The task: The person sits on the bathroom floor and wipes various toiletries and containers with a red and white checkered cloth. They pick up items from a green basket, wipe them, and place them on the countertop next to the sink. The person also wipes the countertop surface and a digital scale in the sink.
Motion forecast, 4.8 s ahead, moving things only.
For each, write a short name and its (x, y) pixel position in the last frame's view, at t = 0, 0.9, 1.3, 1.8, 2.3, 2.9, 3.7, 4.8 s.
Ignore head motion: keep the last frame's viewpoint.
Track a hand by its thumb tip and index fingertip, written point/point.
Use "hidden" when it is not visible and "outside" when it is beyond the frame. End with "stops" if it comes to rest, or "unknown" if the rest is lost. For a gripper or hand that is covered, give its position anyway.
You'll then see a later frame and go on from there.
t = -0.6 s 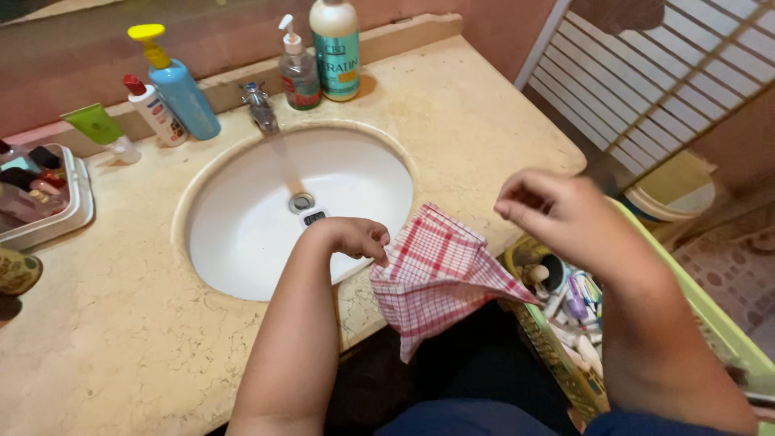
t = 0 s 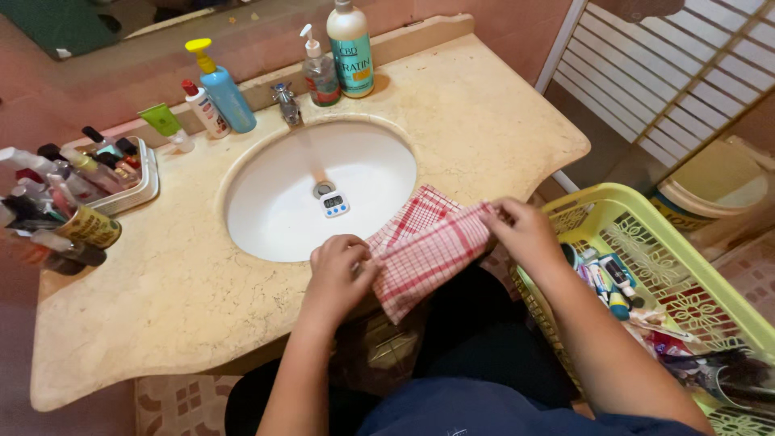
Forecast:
red and white checkered cloth: (427, 251) (444, 209) stops
colorful cup of combs and toothbrushes: hidden (768, 380) (752, 386) outside outside (659, 179) (412, 55) (393, 50)
left hand: (381, 267)/(367, 263) (452, 263)/(436, 231) (494, 235)/(496, 205) (511, 232)/(510, 197) (517, 234)/(513, 199) (404, 131)/(402, 134) (382, 129)/(389, 139) (392, 125)/(396, 137)
right hand: (482, 220)/(491, 219) (655, 331)/(658, 328) (699, 370)/(695, 376) (741, 353)/outside outside (630, 193)/(673, 170) (399, 60)/(417, 37) (424, 28)/(441, 13)

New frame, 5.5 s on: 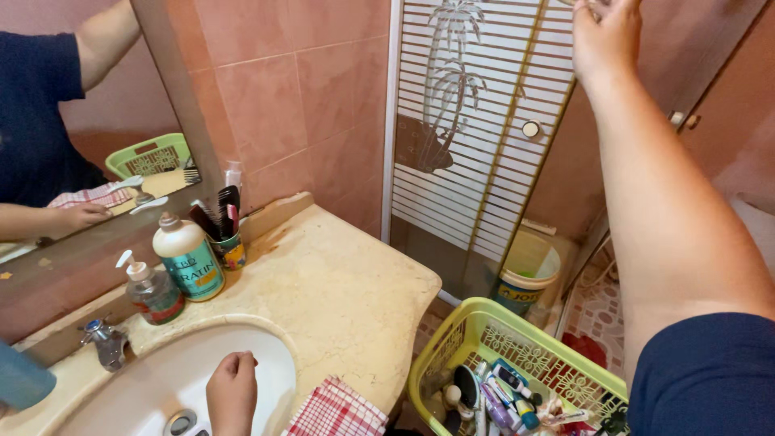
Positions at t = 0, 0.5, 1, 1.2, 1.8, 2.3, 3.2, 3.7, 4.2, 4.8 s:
left hand: (247, 355)/(251, 363) (245, 355)/(250, 363) (244, 359)/(249, 366) (244, 361)/(247, 368) (299, 361)/(291, 369) (376, 400)/(357, 369) (383, 398)/(362, 367) (385, 397)/(365, 366) (383, 397)/(363, 366) (377, 404)/(356, 372)

